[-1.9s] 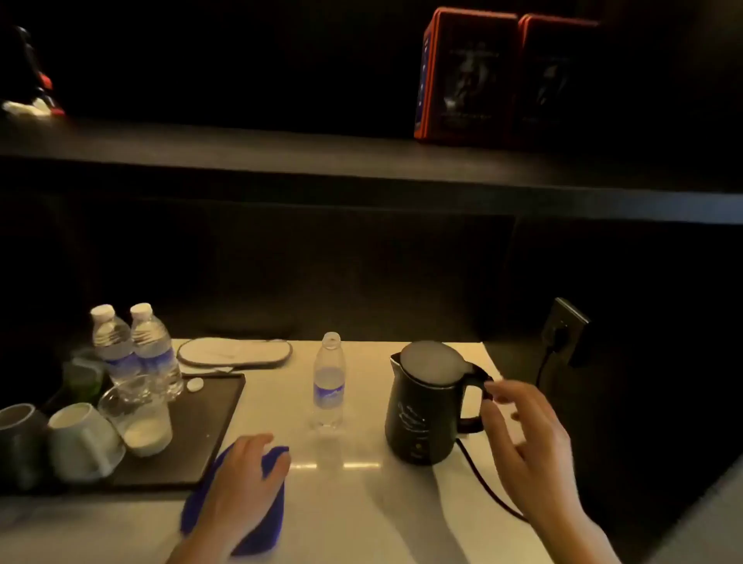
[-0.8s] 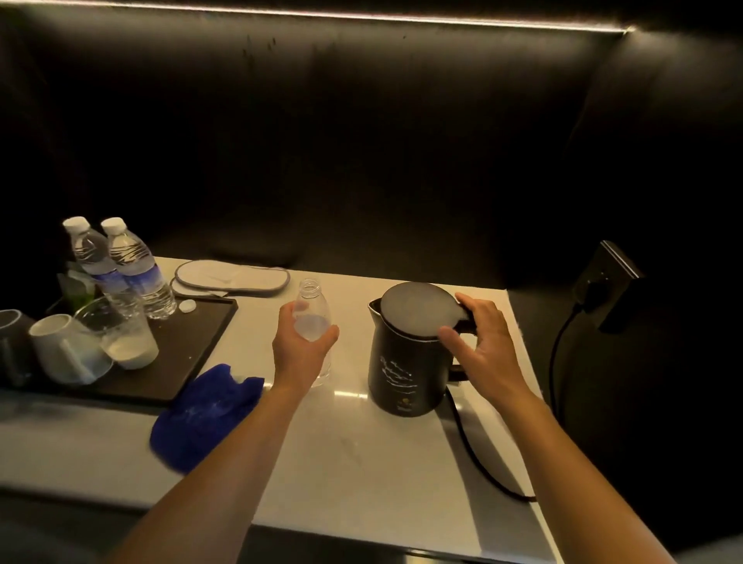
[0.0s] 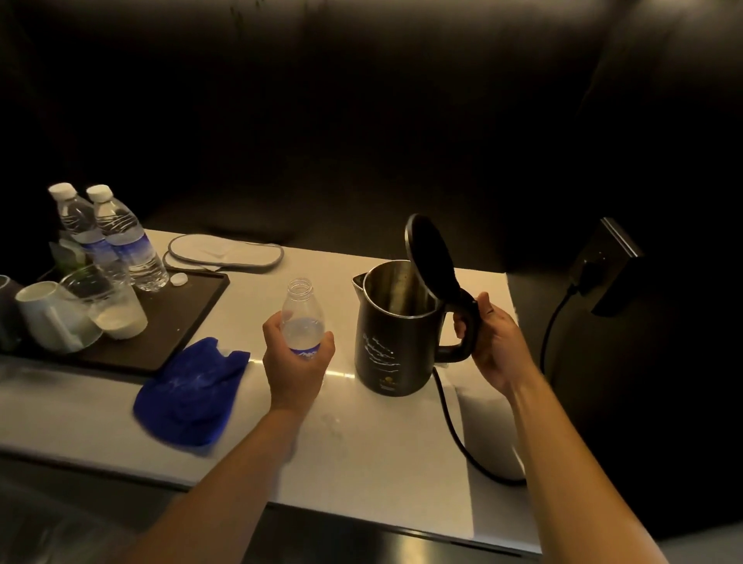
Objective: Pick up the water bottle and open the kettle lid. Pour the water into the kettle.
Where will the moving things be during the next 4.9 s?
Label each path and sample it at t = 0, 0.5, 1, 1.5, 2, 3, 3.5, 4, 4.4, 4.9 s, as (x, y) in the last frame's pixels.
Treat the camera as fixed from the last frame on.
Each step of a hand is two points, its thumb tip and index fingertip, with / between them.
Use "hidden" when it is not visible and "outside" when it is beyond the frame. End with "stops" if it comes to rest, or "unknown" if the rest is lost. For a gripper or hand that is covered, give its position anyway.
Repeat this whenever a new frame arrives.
uncapped clear water bottle: (303, 331) (319, 328) (314, 285) (306, 271) (313, 256) (323, 240) (328, 250) (325, 254) (313, 267) (291, 288)
black kettle lid: (431, 258) (423, 262) (459, 245) stops
left hand: (330, 334)/(288, 312) (345, 331)/(305, 298) (342, 301)/(331, 254) (339, 289)/(344, 252) (349, 284)/(354, 237) (361, 275)/(361, 232) (348, 272)/(358, 236) (337, 285)/(352, 241) (331, 292)/(324, 249) (312, 299)/(281, 267)
right hand: (479, 296)/(454, 316) (417, 291)/(445, 255) (458, 275)/(459, 255) stops

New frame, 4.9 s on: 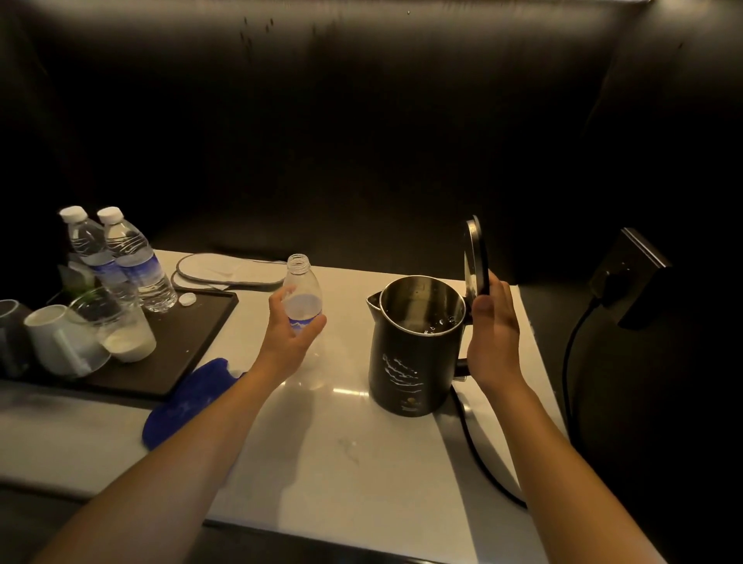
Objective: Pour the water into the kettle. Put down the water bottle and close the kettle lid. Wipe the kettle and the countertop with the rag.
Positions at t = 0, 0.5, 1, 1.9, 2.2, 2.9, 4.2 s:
black kettle lid: (476, 257) (475, 257) (471, 259) (414, 300) stops
blue rag: (186, 404) (186, 404) (186, 404) (186, 404) (182, 421) (200, 440) (374, 360)
left hand: (324, 317)/(292, 285) (315, 329)/(271, 305) (385, 329)/(383, 313) (359, 344)/(352, 322) (264, 377)/(261, 365) (232, 408)/(240, 386) (407, 346)/(377, 316)
right hand: (483, 285)/(473, 272) (483, 288)/(473, 269) (493, 267)/(471, 238) (405, 309)/(427, 268) (401, 309)/(425, 267) (405, 308)/(429, 267) (417, 300)/(437, 267)

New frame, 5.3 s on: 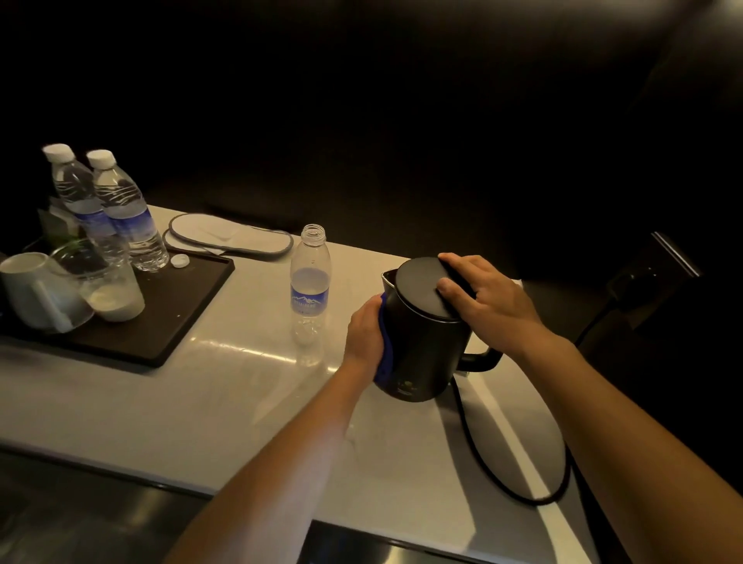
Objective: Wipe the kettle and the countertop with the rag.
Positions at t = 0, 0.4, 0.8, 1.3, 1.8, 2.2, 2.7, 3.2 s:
blue rag: (384, 343) (392, 339) (372, 324) (377, 343) (389, 399) (271, 446) (201, 382) (201, 377)
left hand: (377, 298)/(401, 305) (376, 318)/(382, 297) (395, 284)/(409, 303) (380, 300)/(398, 314) (362, 363)/(382, 375) (273, 396)/(279, 427) (243, 378)/(241, 343) (243, 382)/(244, 344)
right hand: (441, 276)/(445, 250) (447, 273)/(444, 250) (447, 271)/(442, 249) (452, 271)/(447, 249) stops

